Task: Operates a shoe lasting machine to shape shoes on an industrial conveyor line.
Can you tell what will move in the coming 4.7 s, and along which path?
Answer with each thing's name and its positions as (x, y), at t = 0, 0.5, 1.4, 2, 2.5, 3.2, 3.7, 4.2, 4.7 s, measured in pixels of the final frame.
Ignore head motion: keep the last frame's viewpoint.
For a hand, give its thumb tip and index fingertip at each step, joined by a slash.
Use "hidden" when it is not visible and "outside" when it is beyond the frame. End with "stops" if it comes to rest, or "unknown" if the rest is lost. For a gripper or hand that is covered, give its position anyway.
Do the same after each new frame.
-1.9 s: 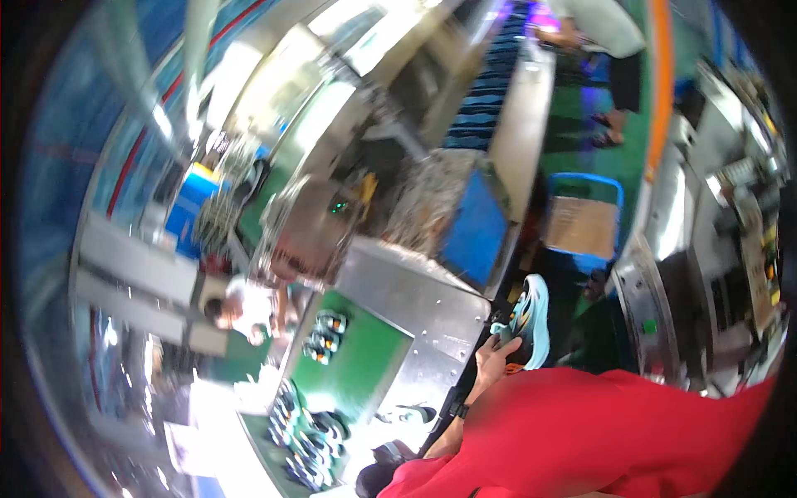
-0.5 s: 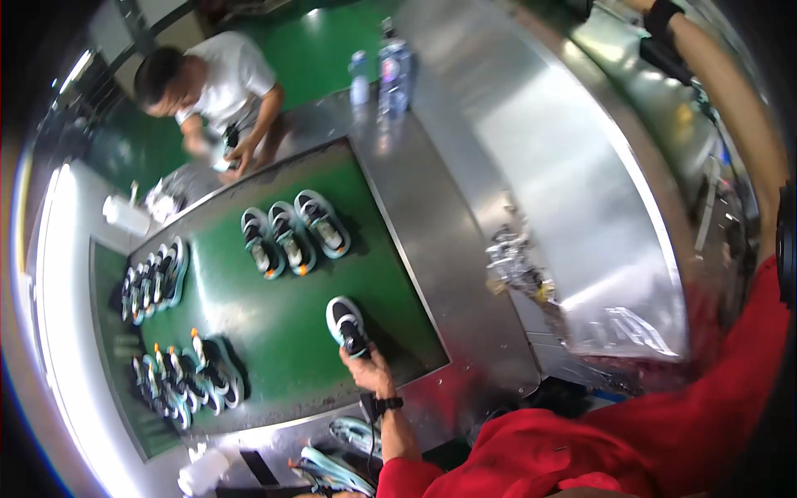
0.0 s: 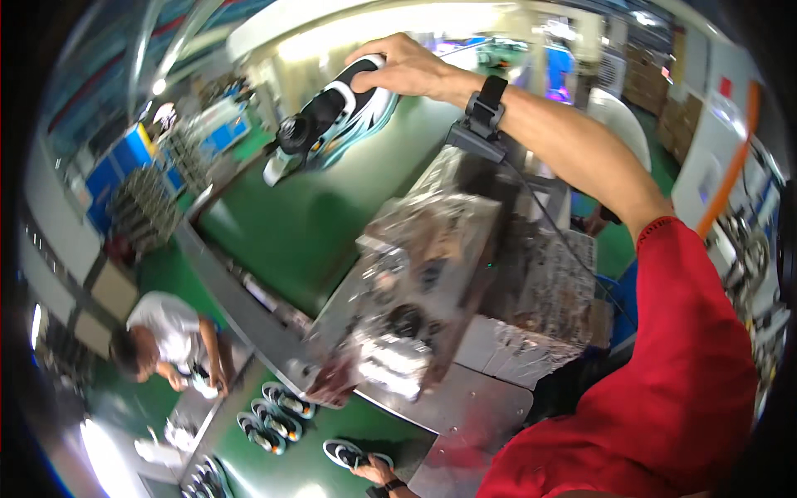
black and turquoise sneaker: (334, 118) (687, 294) hidden (749, 360) (746, 339) (756, 348) (756, 348) hidden hidden
black and turquoise sneaker: hidden hidden (745, 355) (751, 348) (693, 326) (681, 351) (677, 366) (615, 397) (453, 445)
left hand: (369, 453)/(347, 461) (625, 341)/(626, 325) (733, 362)/(727, 346) (724, 355)/(721, 355) (661, 339)/(650, 332) (658, 355)/(648, 354) (659, 370)/(651, 368) (601, 419)/(588, 410) (452, 451)/(442, 451)
right hand: (357, 86)/(348, 66) (713, 215)/(699, 198) unknown

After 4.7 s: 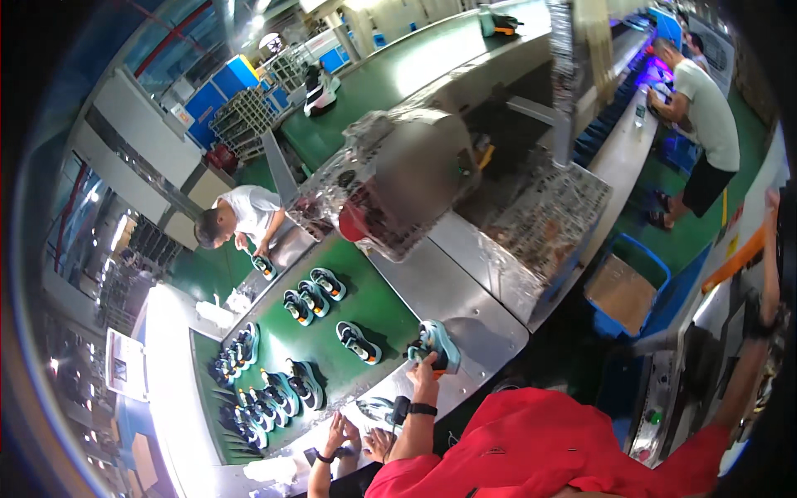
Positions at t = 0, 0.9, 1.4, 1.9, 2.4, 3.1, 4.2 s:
black and turquoise sneaker: (435, 347) (324, 277) stops
black and turquoise sneaker: (320, 90) (363, 61) (401, 40) (706, 275) hidden hidden (728, 426)
black and turquoise sneaker: hidden hidden hidden (734, 425) (734, 425) (731, 430) (624, 384)
left hand: (433, 354)/(427, 352) (361, 291)/(346, 291) (476, 311)/(482, 315) (693, 308)/(696, 266) (730, 427)/(731, 411) (728, 421)/(727, 420) (605, 397)/(604, 386)

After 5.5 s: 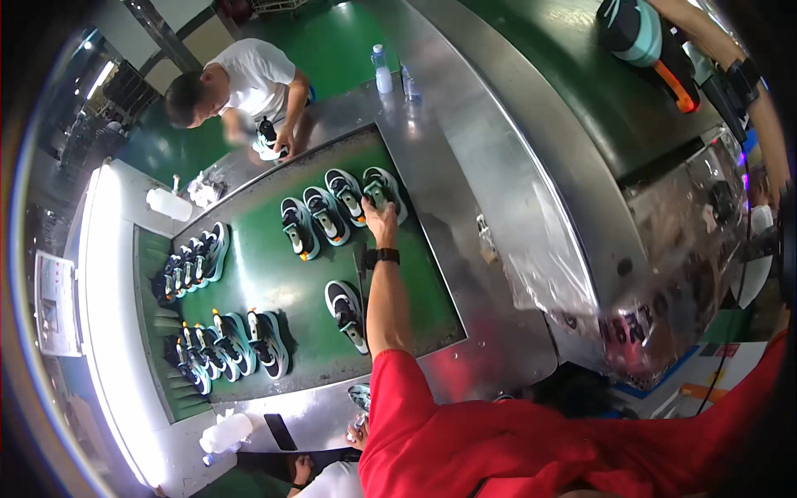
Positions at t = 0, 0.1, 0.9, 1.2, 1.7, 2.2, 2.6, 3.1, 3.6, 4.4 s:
black and turquoise sneaker: (384, 195) (399, 180) hidden hidden hidden hidden hidden hidden hidden hidden
black and turquoise sneaker: (638, 37) (648, 39) hidden hidden hidden outside outside outside stops
left hand: (408, 199)/(391, 192) (423, 201)/(400, 187) (732, 405)/(744, 332) (716, 433)/(729, 390) outside outside outside (656, 472)/(662, 454) unknown

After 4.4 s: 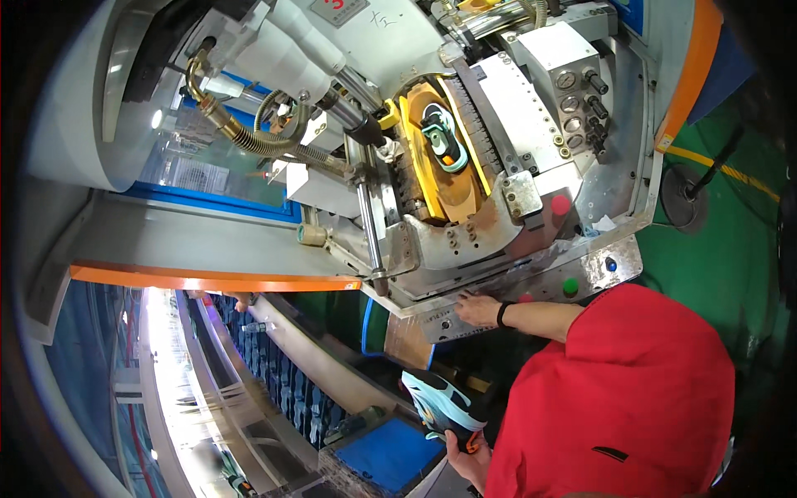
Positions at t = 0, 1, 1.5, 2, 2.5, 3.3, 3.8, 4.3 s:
black and turquoise sneaker: (442, 408) (445, 458) outside outside outside hidden hidden hidden
black and turquoise sneaker: hidden (265, 495) (265, 495) outside outside (360, 395) (504, 207) (563, 119)
left hand: (445, 432)/(450, 421) (472, 443)/(471, 440) (493, 493)/(500, 493) (507, 489)/(518, 497) (506, 490)/outside (344, 434)/(350, 406) (442, 213)/(441, 205) (449, 143)/(427, 141)
right hand: (466, 319)/(465, 312) (461, 279)/(460, 273) (268, 463)/(258, 464) outside outside (323, 404)/(320, 381) (526, 225)/(527, 186) (583, 126)/(594, 97)

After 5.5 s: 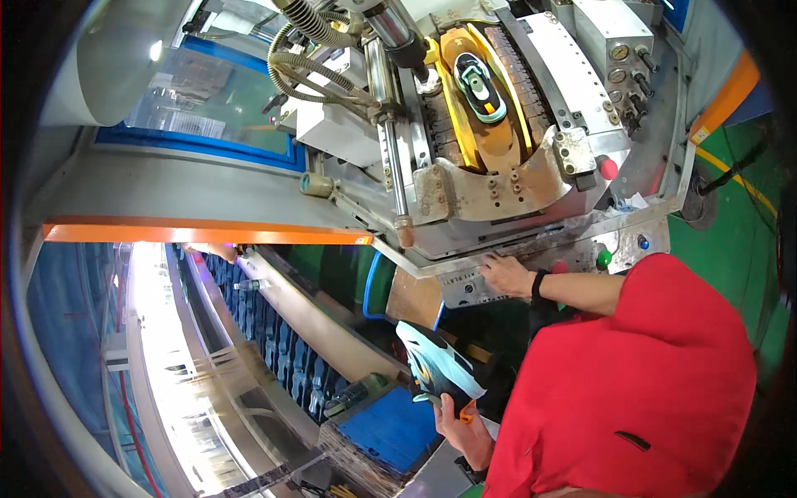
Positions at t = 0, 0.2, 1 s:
black and turquoise sneaker: (438, 367) (446, 382) (487, 465)
left hand: (444, 398)/(437, 395) (451, 412)/(443, 406) (496, 458)/(498, 458)
right hand: (488, 279)/(487, 272) (489, 281)/(487, 277) (352, 314)/(348, 312)

